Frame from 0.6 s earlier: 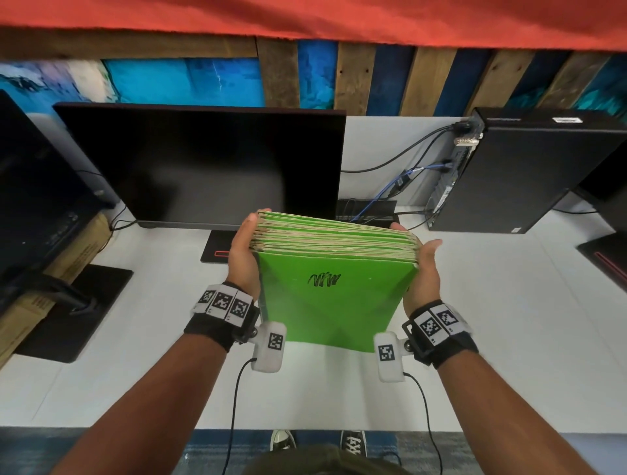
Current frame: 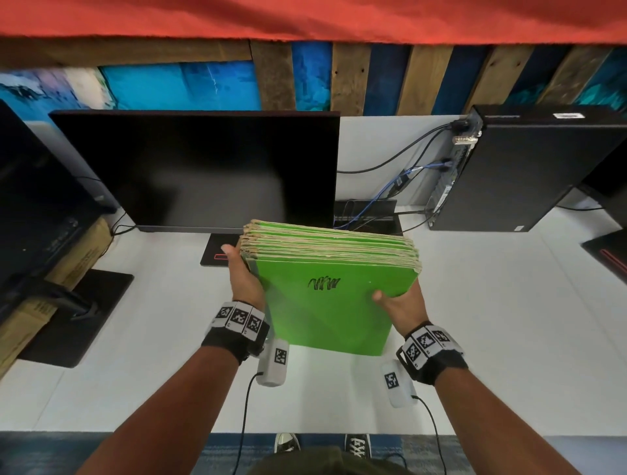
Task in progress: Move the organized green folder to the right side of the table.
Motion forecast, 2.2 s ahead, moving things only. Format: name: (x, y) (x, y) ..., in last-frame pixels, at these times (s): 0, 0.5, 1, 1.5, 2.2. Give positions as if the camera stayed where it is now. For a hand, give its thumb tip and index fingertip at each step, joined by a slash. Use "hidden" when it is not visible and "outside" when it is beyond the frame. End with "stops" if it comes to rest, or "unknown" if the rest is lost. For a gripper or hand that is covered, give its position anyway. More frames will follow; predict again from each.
stack of green folders: (328, 289) (327, 289) (398, 294) (502, 335) (513, 329)
left hand: (224, 240)/(259, 231) (236, 263)/(263, 251) (337, 241)/(333, 248) (444, 262)/(433, 288) (461, 259)/(449, 292)
right hand: (370, 290)/(386, 259) (372, 281)/(379, 265) (437, 250)/(438, 250) (529, 271)/(540, 287) (534, 280)/(548, 290)

